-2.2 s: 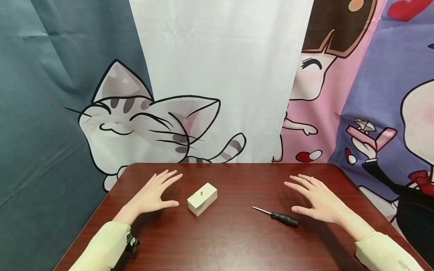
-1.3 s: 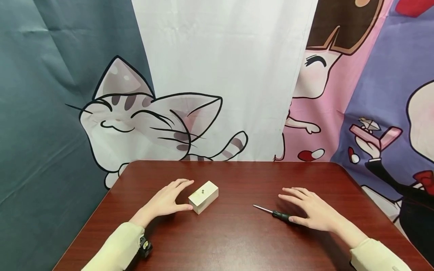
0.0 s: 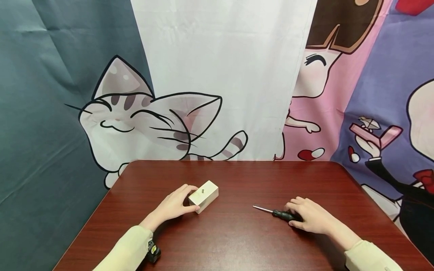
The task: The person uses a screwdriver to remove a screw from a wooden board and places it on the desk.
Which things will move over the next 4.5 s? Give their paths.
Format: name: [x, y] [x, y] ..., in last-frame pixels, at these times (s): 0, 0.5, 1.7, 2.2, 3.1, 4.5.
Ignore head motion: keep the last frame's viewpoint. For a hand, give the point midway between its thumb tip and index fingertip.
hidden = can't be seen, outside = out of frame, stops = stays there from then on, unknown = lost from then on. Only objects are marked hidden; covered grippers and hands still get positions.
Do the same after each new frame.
small pale wooden block: [204, 196] [205, 197] [208, 199] [213, 202] [221, 203] [229, 208]
black-handled screwdriver: [279, 214] [279, 214] [277, 206] [273, 201] [269, 191] [248, 179]
small metal screw: [203, 191] [203, 191] [206, 194] [211, 196] [219, 197] [228, 202]
left hand: [198, 200] [197, 201] [199, 202] [203, 203] [208, 203] [217, 207]
right hand: [287, 220] [290, 220] [284, 209] [278, 201] [272, 188] [252, 171]

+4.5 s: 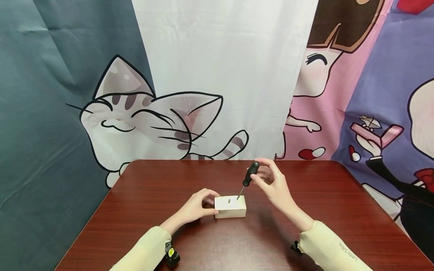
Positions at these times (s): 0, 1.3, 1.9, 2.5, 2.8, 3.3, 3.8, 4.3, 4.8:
small pale wooden block: [231, 207] [238, 212] [241, 216] stops
black-handled screwdriver: [249, 178] [248, 184] stops
small metal screw: [229, 201] [237, 206] [240, 210] stops
left hand: [219, 206] [226, 210] [229, 214] stops
right hand: [253, 170] [251, 173] [248, 175] [247, 177] [246, 177] [246, 174] stops

